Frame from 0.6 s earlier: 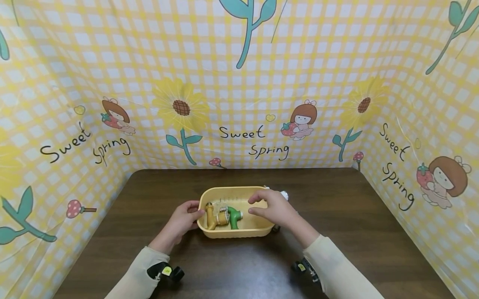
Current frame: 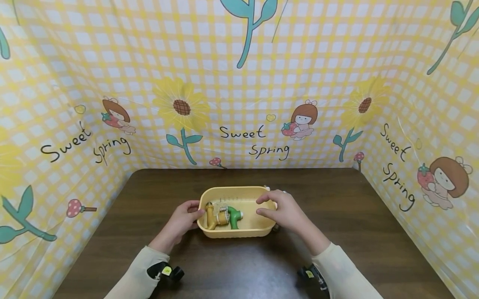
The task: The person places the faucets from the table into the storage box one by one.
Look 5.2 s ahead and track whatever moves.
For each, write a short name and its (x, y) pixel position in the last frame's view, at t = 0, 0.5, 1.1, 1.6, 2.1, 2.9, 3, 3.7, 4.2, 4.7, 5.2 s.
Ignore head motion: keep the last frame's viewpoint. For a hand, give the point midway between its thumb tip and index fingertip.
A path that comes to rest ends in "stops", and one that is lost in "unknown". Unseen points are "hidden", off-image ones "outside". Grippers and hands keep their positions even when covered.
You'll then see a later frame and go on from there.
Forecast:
right hand: (249, 206) (255, 208) (263, 208) (271, 206) (278, 202) (281, 202) (282, 203) (281, 207) (281, 210) (281, 212) (281, 214)

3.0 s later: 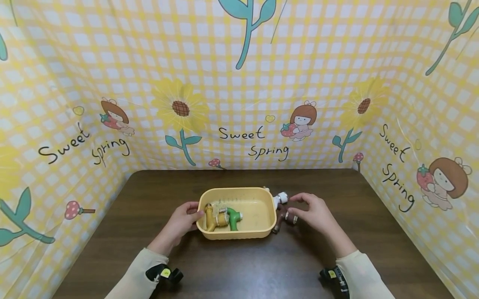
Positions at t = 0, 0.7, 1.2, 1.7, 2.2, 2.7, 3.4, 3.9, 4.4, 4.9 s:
brown faucet: (286, 216) (286, 216) (286, 215) (286, 215) (286, 215) (286, 216) (289, 214) (291, 210) (291, 206) (291, 202)
right hand: (281, 204) (281, 208) (280, 211) (280, 213) (281, 215) (281, 215) (284, 213) (286, 209) (287, 205) (287, 202)

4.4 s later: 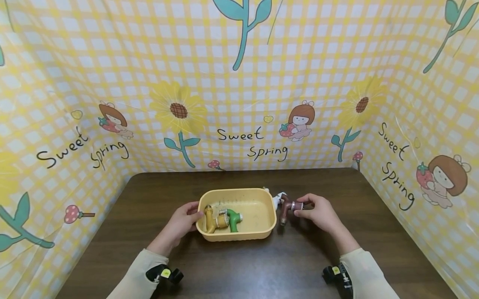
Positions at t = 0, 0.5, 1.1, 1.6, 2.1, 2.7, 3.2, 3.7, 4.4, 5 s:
brown faucet: (291, 206) (291, 202) (287, 199) (285, 197) (281, 195) (277, 194) (272, 196) (269, 197) (265, 199) (260, 199)
right hand: (287, 206) (287, 202) (283, 198) (281, 197) (277, 195) (272, 193) (269, 196) (265, 197) (261, 198) (256, 198)

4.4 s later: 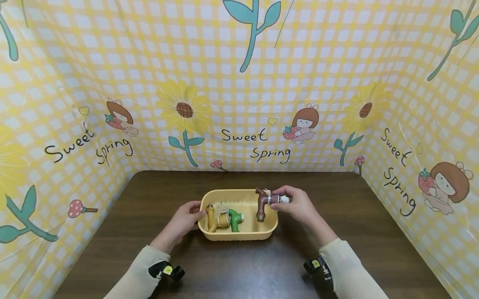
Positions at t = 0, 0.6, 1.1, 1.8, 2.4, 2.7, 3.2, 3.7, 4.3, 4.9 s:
brown faucet: (267, 199) (262, 200) (260, 201) (256, 202) (254, 203) (253, 205) (253, 206) stops
right hand: (263, 199) (259, 199) (257, 200) (253, 201) (249, 203) (249, 204) (249, 205) stops

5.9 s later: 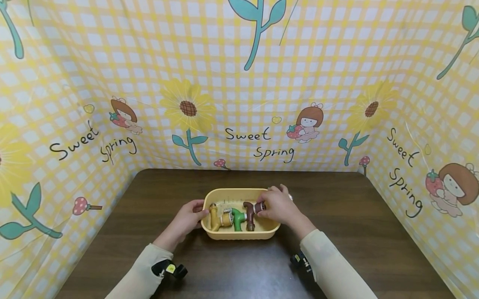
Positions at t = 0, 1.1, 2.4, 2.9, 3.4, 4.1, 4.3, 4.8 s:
right hand: (249, 209) (250, 211) (251, 213) (250, 210) (251, 208) (255, 208) (256, 209) (260, 211)

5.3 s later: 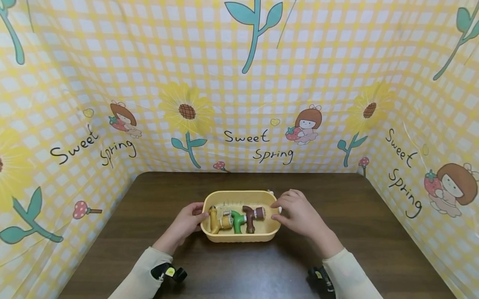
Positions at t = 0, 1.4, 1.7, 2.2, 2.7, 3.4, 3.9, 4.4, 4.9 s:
right hand: (263, 211) (273, 205) (275, 204) (277, 202) (279, 201) stops

